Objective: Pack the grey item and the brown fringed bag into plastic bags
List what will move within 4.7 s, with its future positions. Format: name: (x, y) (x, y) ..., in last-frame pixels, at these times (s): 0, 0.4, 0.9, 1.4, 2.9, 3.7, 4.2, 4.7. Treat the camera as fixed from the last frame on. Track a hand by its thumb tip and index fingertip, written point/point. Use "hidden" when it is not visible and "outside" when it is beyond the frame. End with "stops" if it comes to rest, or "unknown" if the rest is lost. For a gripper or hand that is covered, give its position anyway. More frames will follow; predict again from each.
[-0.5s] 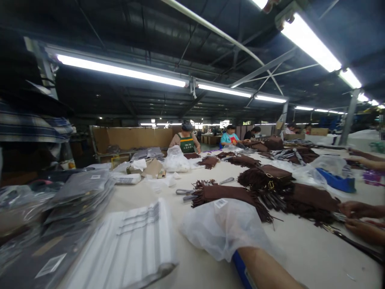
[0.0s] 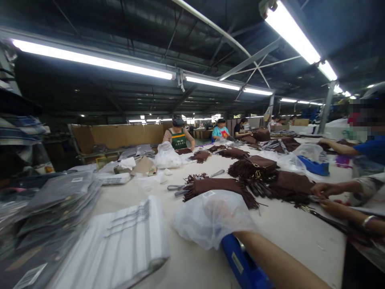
small clear printed plastic bag: hidden hidden (236, 266) outside outside outside outside outside
large translucent plastic bag with printed text: (114, 241) (114, 241) (114, 241) (114, 241) (114, 241) (114, 241) (114, 241) (110, 253)

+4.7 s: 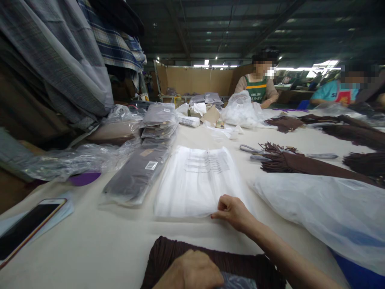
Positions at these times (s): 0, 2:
small clear printed plastic bag: (235, 282) outside
large translucent plastic bag with printed text: (200, 181) (209, 189)
left hand: (215, 267)/(218, 272) (160, 210)/(153, 203)
right hand: (215, 214)/(222, 214) (273, 228)/(271, 224)

